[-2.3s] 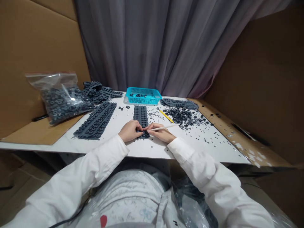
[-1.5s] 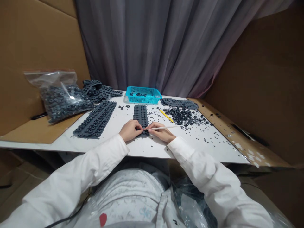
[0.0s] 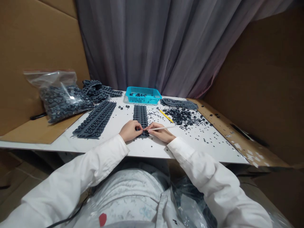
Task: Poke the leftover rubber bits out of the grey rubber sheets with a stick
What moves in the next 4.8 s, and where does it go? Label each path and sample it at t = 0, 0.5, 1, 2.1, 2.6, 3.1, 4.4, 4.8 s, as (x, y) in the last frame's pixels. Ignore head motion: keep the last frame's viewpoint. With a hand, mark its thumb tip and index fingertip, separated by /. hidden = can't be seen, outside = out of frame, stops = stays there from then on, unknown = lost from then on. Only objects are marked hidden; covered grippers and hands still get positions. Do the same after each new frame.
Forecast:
thin white stick: (162, 127) (164, 128) (164, 128) (162, 129) (161, 134) (160, 135) (159, 132) (164, 124)
left hand: (141, 131)/(142, 132) (142, 131)/(142, 132) (142, 131)/(142, 132) (142, 137)/(145, 133) (141, 159)/(147, 143) stops
right hand: (148, 131)/(149, 132) (148, 130)/(149, 131) (149, 128)/(149, 130) (149, 129)/(147, 129) (147, 132)/(146, 132) (150, 125)/(147, 124) (149, 124)/(147, 123) (150, 123)/(149, 124)

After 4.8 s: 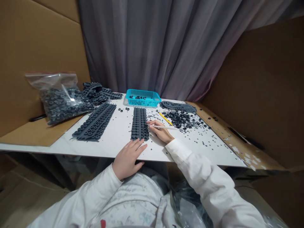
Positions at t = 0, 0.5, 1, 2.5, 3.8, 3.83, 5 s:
thin white stick: (164, 127) (164, 126) (162, 128) (163, 129) (163, 119) (163, 120) (156, 125)
left hand: (141, 162)/(148, 146) (141, 130)/(142, 130) (142, 132)/(143, 130) (141, 129)/(142, 126) (143, 134)/(142, 121) stops
right hand: (150, 126)/(149, 126) (149, 127)/(149, 128) (148, 130)/(149, 132) (149, 128)/(148, 128) (151, 118)/(149, 118) (151, 118)/(149, 118) (148, 121)/(147, 121)

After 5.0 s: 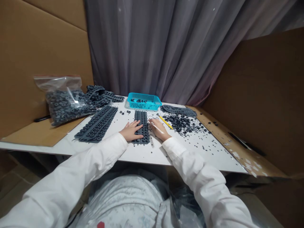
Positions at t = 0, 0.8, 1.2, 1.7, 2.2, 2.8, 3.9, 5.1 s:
thin white stick: (157, 128) (159, 125) (159, 125) (160, 125) (159, 127) (163, 124) (162, 124) (162, 121)
left hand: (143, 137)/(143, 125) (142, 130)/(142, 129) stops

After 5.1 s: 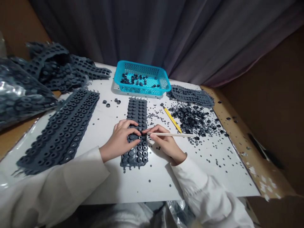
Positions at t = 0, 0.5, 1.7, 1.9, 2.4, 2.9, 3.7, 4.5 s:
thin white stick: (171, 134) (170, 142) (170, 139) (170, 139) (175, 148) (167, 161) (174, 150) (173, 144)
left hand: (138, 138)/(139, 137) (138, 137)/(139, 137) (137, 139)/(138, 133) (138, 139)/(139, 134) (144, 163)/(148, 159) (143, 163)/(149, 165) (145, 163)/(149, 167) (144, 164)/(147, 167)
right hand: (150, 134)/(149, 135) (147, 141)/(147, 141) (149, 135)/(148, 135) (149, 135)/(149, 136) (150, 143)/(149, 144) (149, 147)/(147, 148) (150, 142)/(149, 142) (150, 135)/(149, 135)

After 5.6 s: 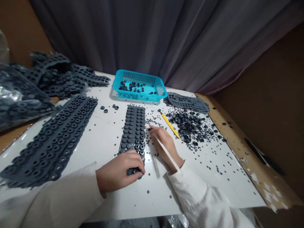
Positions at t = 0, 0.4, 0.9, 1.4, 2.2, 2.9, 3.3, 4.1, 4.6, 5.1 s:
thin white stick: (167, 153) (173, 145) (166, 145) (165, 151) (169, 144) (169, 143) (165, 152) (174, 138) (175, 137) (164, 146)
right hand: (153, 135)/(149, 135) (154, 132)/(153, 132) (146, 135)/(145, 134) (143, 143)/(142, 143) (156, 126)/(154, 126) (147, 137)/(146, 138) (147, 136)/(143, 137) (154, 126)/(153, 127) (157, 125)/(156, 125) (143, 137)/(141, 136)

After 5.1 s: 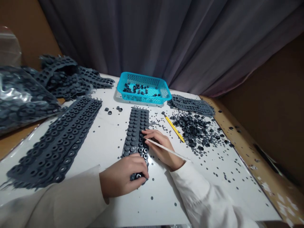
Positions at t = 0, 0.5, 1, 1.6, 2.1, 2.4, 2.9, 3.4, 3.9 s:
thin white stick: (169, 150) (164, 157) (172, 144) (170, 147) (167, 146) (165, 151) (166, 151) (175, 138) (171, 140)
right hand: (148, 140)/(145, 139) (146, 140)/(143, 140) (151, 135)/(150, 135) (156, 129)/(153, 128) (146, 136)/(144, 135) (146, 136)/(144, 136) (146, 136)/(144, 136) (154, 129)/(152, 128) (151, 132)/(149, 132)

